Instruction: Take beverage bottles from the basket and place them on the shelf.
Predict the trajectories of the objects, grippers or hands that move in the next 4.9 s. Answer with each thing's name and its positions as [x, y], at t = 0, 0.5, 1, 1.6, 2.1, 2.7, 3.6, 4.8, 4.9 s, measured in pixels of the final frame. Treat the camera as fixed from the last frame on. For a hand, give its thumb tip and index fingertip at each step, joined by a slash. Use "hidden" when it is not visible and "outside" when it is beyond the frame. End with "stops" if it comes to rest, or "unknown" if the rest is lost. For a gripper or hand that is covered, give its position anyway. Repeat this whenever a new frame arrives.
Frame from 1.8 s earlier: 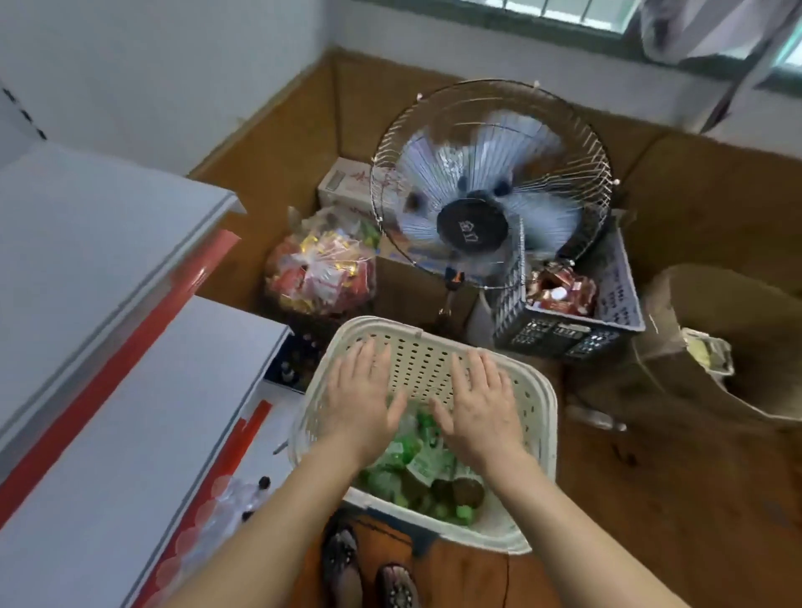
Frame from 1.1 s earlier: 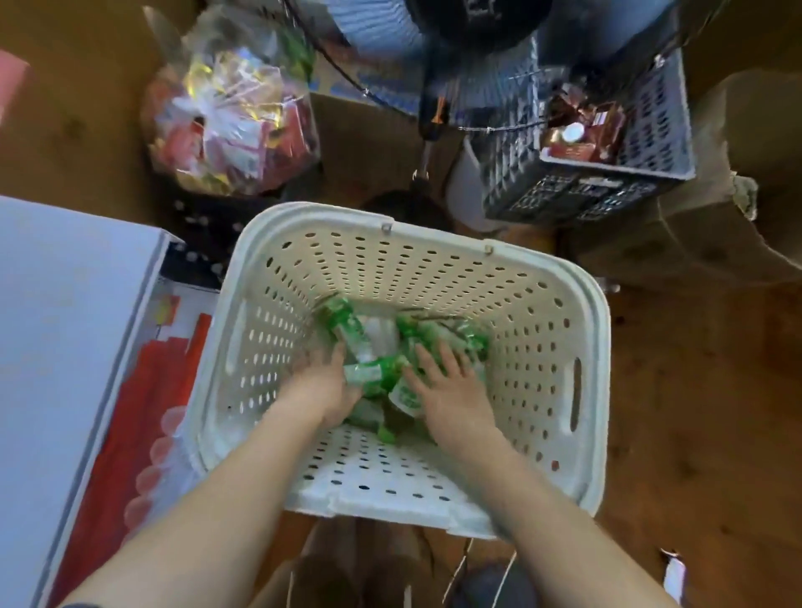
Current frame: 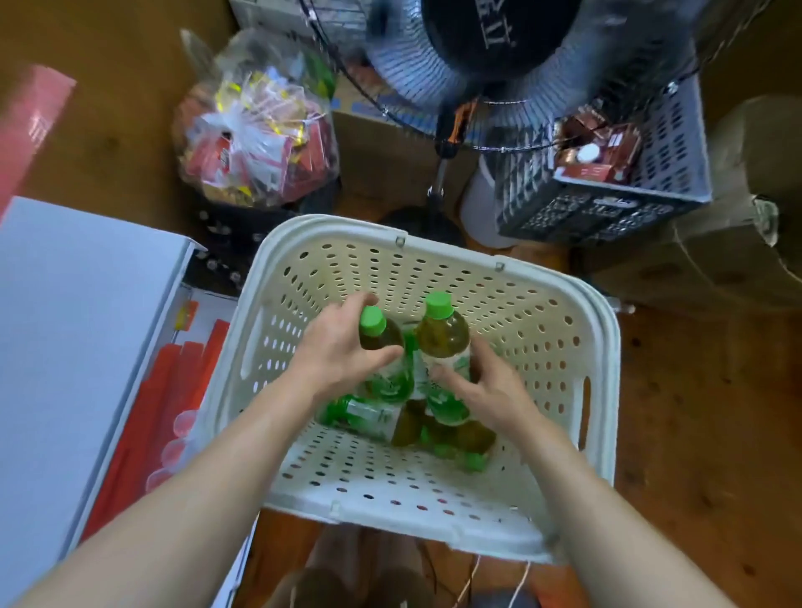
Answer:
green tea bottle: [386, 360] [377, 343] hidden hidden hidden hidden hidden hidden hidden
left hand: [400, 350]/[375, 304] [404, 264]/[375, 286] unknown
right hand: [430, 370]/[447, 333] [453, 339]/[442, 301] outside unknown

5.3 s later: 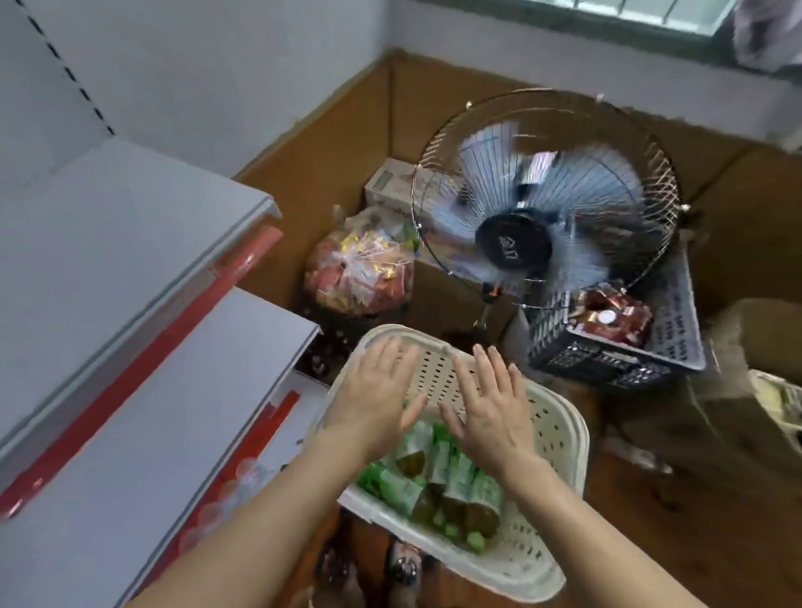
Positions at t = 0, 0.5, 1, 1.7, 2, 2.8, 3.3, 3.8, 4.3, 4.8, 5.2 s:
green tea bottle: [459, 483] [459, 483] [461, 480] [442, 460] [431, 435] [340, 352] outside outside hidden hidden hidden
green tea bottle: [484, 504] [484, 504] [495, 493] [498, 469] [503, 455] [411, 361] [150, 362] outside outside hidden hidden
left hand: [425, 396]/[411, 350] [436, 463]/[429, 426] [456, 503]/[444, 477] [444, 448]/[425, 445] [444, 422]/[422, 418] [362, 322]/[316, 308] outside outside unknown
right hand: [444, 404]/[461, 361] [468, 475]/[499, 441] [476, 523]/[496, 463] [496, 461]/[509, 449] [501, 442]/[522, 434] [407, 313]/[416, 313] outside/[142, 258] outside unknown

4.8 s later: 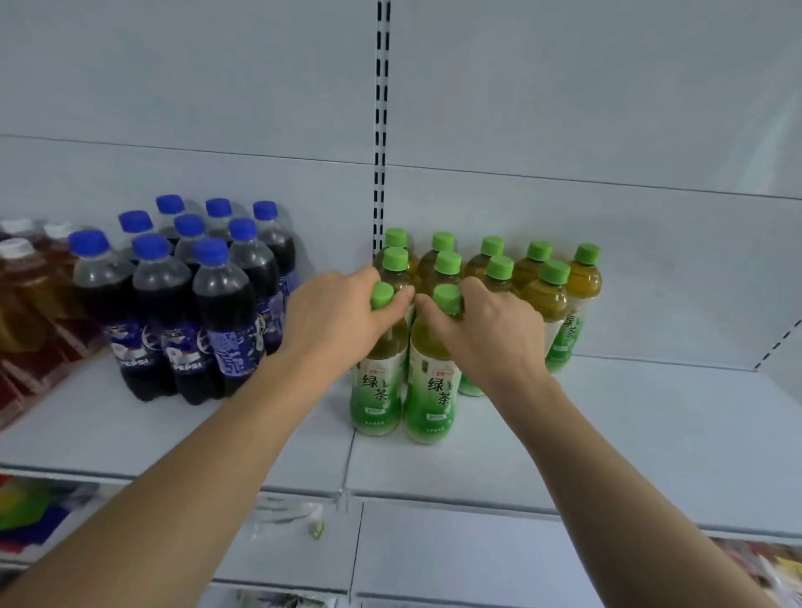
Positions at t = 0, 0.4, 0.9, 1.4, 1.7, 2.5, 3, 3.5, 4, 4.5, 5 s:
green tea bottle: [380, 364] [383, 352] [386, 350] [390, 340] stops
green tea bottle: [434, 367] [424, 351] [435, 349] [448, 351] stops
left hand: [414, 288]/[364, 310] [410, 302]/[375, 299] [400, 384]/[373, 331] [428, 368]/[387, 299] [548, 425]/[528, 349] outside outside outside outside outside outside
right hand: [421, 296]/[471, 321] [434, 316]/[464, 316] [422, 407]/[466, 343] [465, 418]/[508, 375] [566, 455]/[611, 414] outside outside outside outside outside outside

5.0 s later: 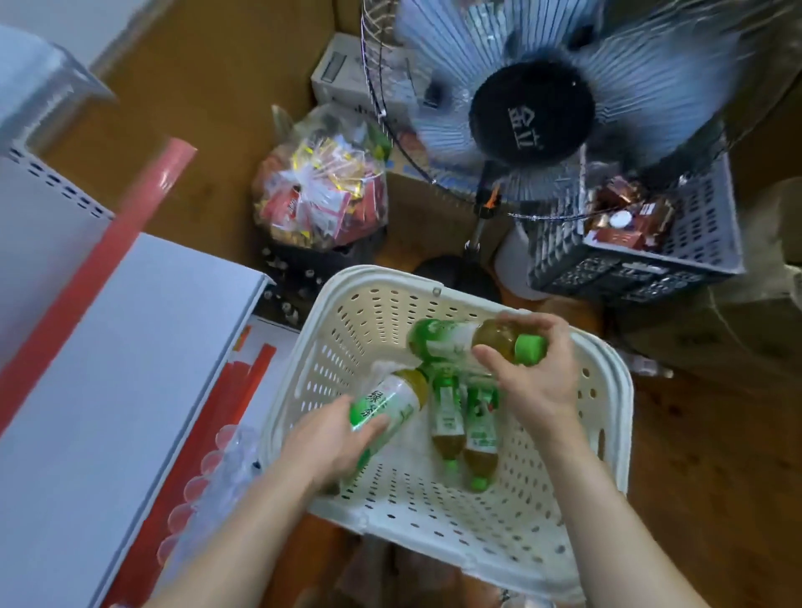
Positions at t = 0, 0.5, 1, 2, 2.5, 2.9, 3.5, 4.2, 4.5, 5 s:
green tea bottle: [380, 414] [307, 407] hidden hidden hidden hidden hidden hidden hidden hidden
green tea bottle: [474, 342] [524, 230] hidden hidden hidden hidden hidden hidden hidden hidden
left hand: [393, 416]/[358, 415] [333, 413]/[318, 389] outside unknown
right hand: [476, 354]/[513, 321] [577, 206]/[716, 70] unknown

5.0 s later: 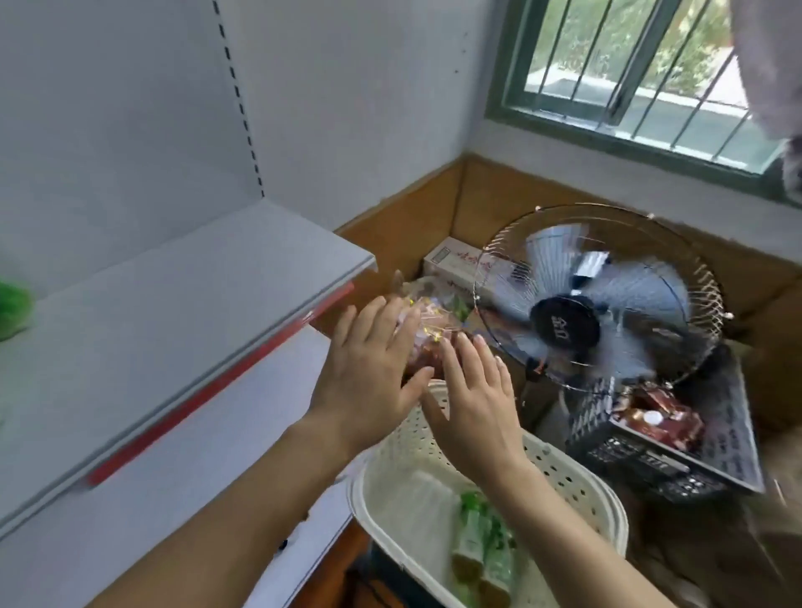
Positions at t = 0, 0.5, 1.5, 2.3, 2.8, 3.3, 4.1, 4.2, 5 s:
green tea bottle: [470, 539] [470, 539] [461, 517] [455, 509] [456, 486] [462, 437] [155, 292] [97, 292] [22, 286]
green tea bottle: [499, 562] [499, 562] [504, 557] [503, 531] [525, 513] [528, 443] [272, 325] [215, 321] [92, 280]
left hand: [430, 368]/[411, 317] [499, 486]/[494, 448] [476, 563]/[459, 523] [456, 516]/[445, 499] [465, 491]/[453, 477] [468, 450]/[455, 404] [187, 179]/[158, 185] [122, 168]/[93, 176] [26, 201]/outside
right hand: [425, 390]/[448, 349] [516, 509]/[545, 484] [480, 575]/[523, 563] [498, 540]/[512, 545] [537, 523]/[540, 497] [528, 401]/[549, 414] [253, 221]/[326, 237] [180, 212]/[269, 223] [16, 209]/[86, 198]

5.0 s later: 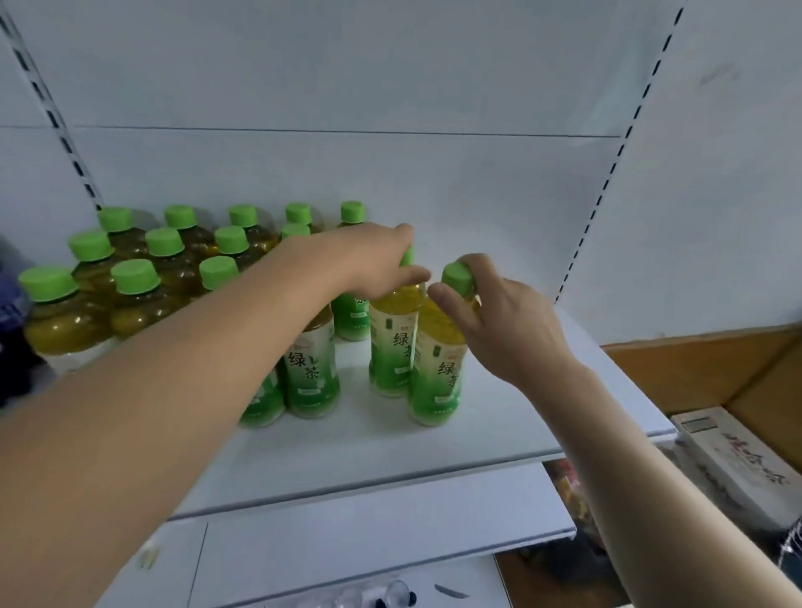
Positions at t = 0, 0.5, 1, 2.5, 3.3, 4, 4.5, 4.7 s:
green tea bottle: [395, 326] [371, 311] [344, 258] [354, 234] [354, 234] [354, 234] hidden hidden
green tea bottle: [441, 347] [434, 345] [367, 333] stops
left hand: [430, 273]/[403, 254] [386, 267]/[375, 246] [365, 251]/[359, 233] [392, 275]/[376, 218] [390, 276]/[373, 218] [349, 294]/[334, 200] [244, 317]/[227, 223] [209, 316]/[196, 207]
right hand: [436, 287]/[464, 282] [424, 392]/[452, 326] [366, 375]/[394, 310] [374, 392]/[409, 295] [381, 374]/[371, 256] [386, 329]/[382, 200] [290, 290]/[300, 220] [259, 282]/[279, 209]

